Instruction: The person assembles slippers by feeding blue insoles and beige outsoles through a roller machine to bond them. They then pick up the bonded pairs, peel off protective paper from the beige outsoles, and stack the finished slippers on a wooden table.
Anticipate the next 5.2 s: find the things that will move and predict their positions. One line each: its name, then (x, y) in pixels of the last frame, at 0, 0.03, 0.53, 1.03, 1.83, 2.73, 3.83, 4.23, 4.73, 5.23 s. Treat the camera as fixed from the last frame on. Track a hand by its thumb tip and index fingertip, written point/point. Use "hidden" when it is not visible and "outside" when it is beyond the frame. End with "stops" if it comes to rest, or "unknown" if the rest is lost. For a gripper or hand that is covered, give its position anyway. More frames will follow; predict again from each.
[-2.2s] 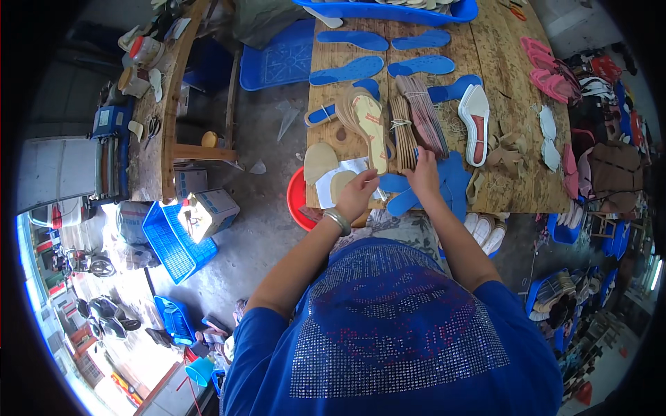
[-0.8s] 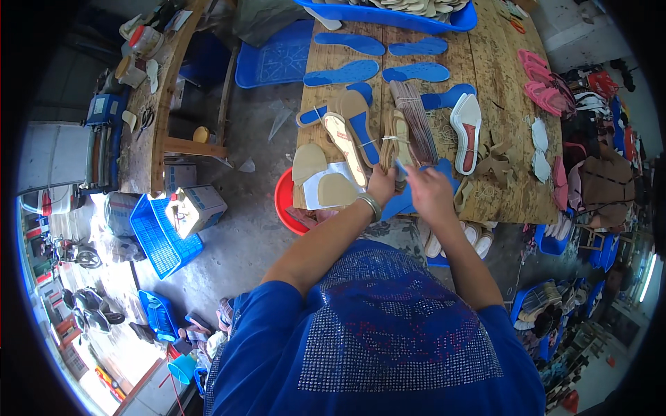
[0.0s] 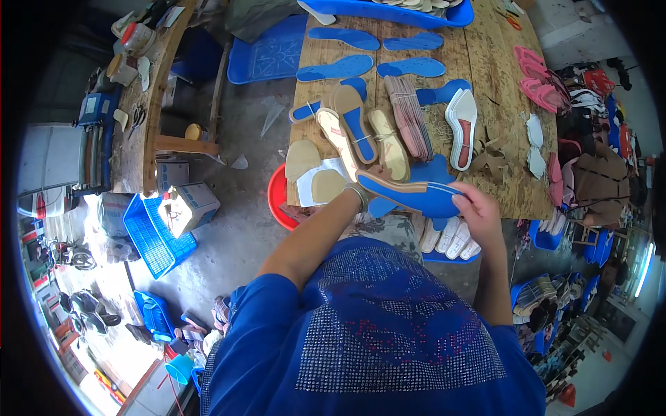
blue and beige sole: (414, 194) (415, 195) (389, 202) (350, 191) (361, 129) (380, 128) (356, 147) (343, 147) (327, 149) (320, 146)
beige forefoot pad: (302, 159) (302, 159) (302, 159) (302, 159) (302, 159) (302, 157) (338, 196) (335, 178) (314, 185) (305, 188)
blue and beige sole with red print: (408, 188) (409, 188) (382, 204) (339, 203) (346, 131) stops
left hand: (395, 185)/(393, 174) (396, 188)/(394, 176) (376, 216)/(383, 214) (347, 199)/(365, 204) (295, 187)/(292, 187) (296, 165)/(286, 160) (333, 197)/(340, 184) (345, 190)/(340, 165) (328, 193)/(318, 164) (303, 181)/(317, 167)
right hand: (456, 198)/(451, 188) (457, 197)/(452, 187) (413, 174)/(406, 170) (359, 198)/(350, 192) (372, 156)/(373, 126) (376, 152)/(384, 126) (355, 182)/(356, 153) (341, 180)/(352, 145) (319, 179)/(321, 161) (313, 177)/(314, 157)

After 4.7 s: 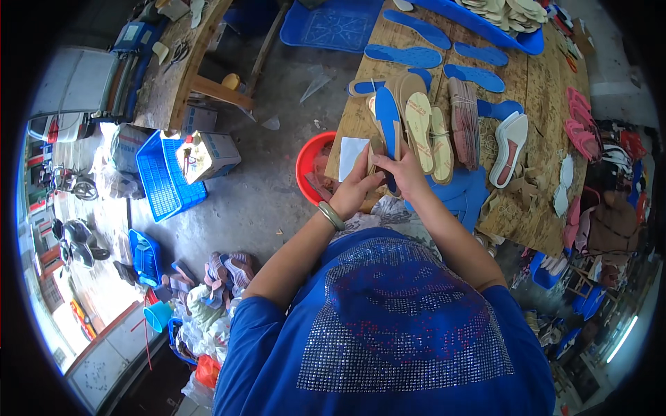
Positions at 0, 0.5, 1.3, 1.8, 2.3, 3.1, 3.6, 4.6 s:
blue and beige sole: (388, 130) (381, 124) (358, 115) (388, 128) (388, 132) (400, 176) (440, 130) (395, 176)
beige forefoot pad: (371, 161) (360, 162) (318, 164) (321, 162) (356, 156) (347, 170) (371, 167) (344, 165)
left hand: (380, 173)/(374, 142) (355, 155)/(371, 145) (304, 155)/(326, 145) (312, 148)/(329, 138) (344, 146)/(364, 139) (342, 170)/(361, 144) (332, 160)/(360, 142) (330, 136)/(374, 126)
right hand: (374, 158)/(378, 140) (366, 153)/(370, 134) (359, 140)/(368, 111) (390, 155)/(395, 126) (384, 152)/(385, 121) (391, 225)/(411, 173) (419, 160)/(434, 112) (399, 219)/(410, 176)

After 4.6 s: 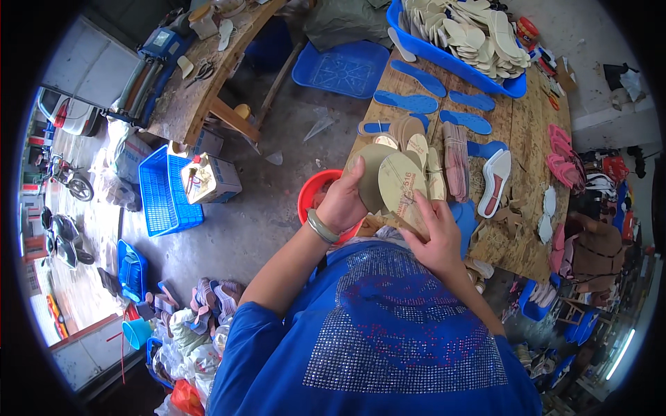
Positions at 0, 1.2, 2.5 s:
blue and beige sole: (405, 192) (391, 204) (440, 187)
beige forefoot pad: (373, 175) (376, 192) (370, 205)
left hand: (358, 156)/(389, 153) (356, 169)/(393, 162) (354, 203)/(361, 198)
right hand: (406, 230)/(418, 191) (398, 241)/(403, 203) (431, 203)/(446, 185)

